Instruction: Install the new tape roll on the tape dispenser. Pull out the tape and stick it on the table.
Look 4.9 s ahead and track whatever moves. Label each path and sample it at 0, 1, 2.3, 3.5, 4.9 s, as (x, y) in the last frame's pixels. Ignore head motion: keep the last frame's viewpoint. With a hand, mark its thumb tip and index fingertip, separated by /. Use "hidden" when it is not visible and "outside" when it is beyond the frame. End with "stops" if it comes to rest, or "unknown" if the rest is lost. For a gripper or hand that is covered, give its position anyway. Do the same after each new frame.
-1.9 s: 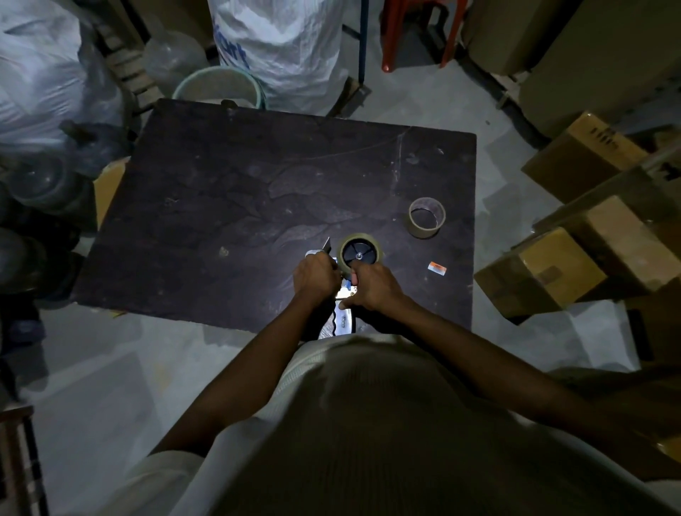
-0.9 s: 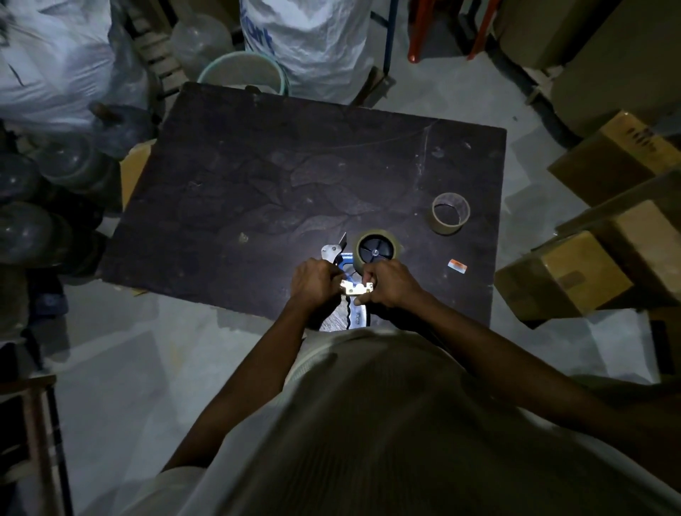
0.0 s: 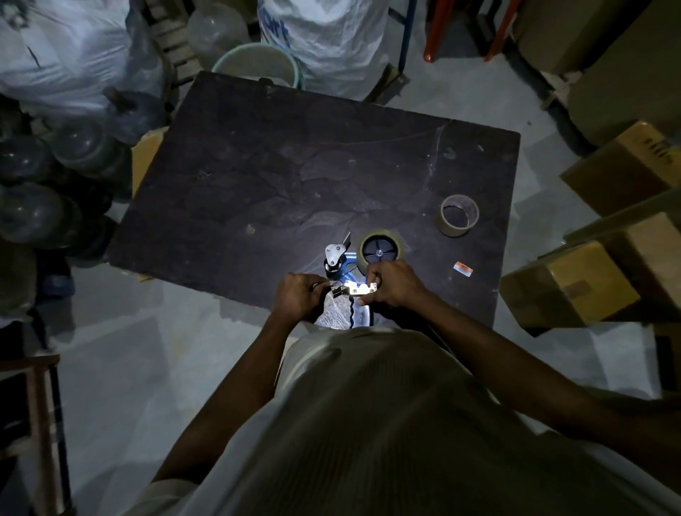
blue handheld tape dispenser: (356, 283) (348, 283) (351, 280) (359, 251) (380, 276)
full roll of clear yellowish tape: (380, 250) (379, 244) (371, 249) (376, 219) (399, 220)
left hand: (326, 281)/(326, 281) (310, 288)/(311, 287) (301, 278)/(313, 278) (311, 243)/(317, 250) (353, 262)/(357, 281)
right hand: (358, 305)/(371, 288) (331, 292)/(329, 237) (343, 304)/(368, 317) (349, 274)/(356, 280) (374, 299)/(384, 305)

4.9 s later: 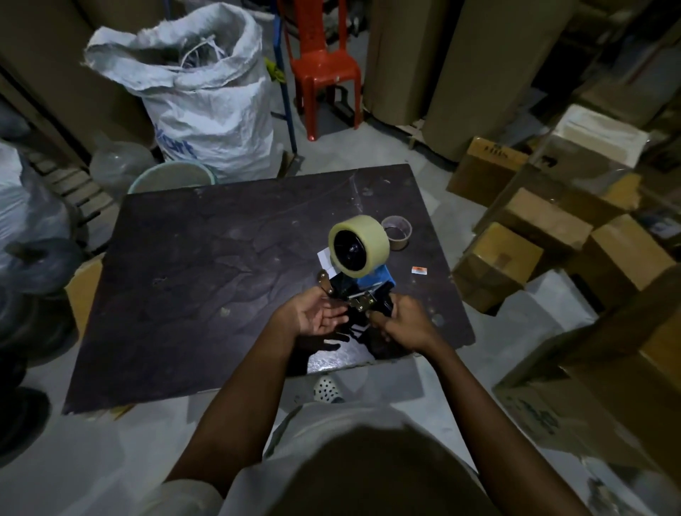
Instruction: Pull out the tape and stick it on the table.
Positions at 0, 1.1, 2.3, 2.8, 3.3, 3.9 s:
blue handheld tape dispenser: (365, 291) (356, 342) (351, 320) (351, 336) (354, 344) (379, 395)
full roll of clear yellowish tape: (359, 246) (354, 303) (354, 287) (353, 306) (357, 311) (382, 358)
left hand: (336, 294)/(347, 309) (316, 290)/(318, 293) (324, 292)/(326, 303) (309, 299)/(316, 297) (322, 374)/(320, 303) (322, 372)/(321, 318)
right hand: (369, 313)/(379, 314) (361, 366)/(373, 371) (349, 343)/(358, 345) (351, 363)/(359, 365) (353, 374)/(359, 379) (379, 433)/(383, 435)

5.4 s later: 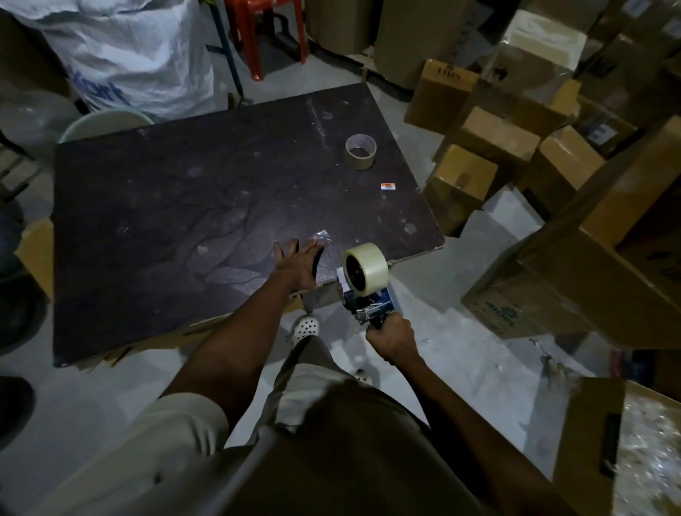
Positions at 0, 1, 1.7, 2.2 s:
blue handheld tape dispenser: (370, 301) (405, 303) (393, 267) (361, 218)
full roll of clear yellowish tape: (365, 268) (408, 268) (387, 231) (331, 220)
left hand: (317, 285)/(319, 243) (348, 277)/(335, 253) (331, 282)/(297, 254) (297, 254)/(267, 233)
right hand: (371, 333)/(377, 335) (403, 335)/(411, 343) (394, 295)/(400, 302) (367, 252)/(382, 248)

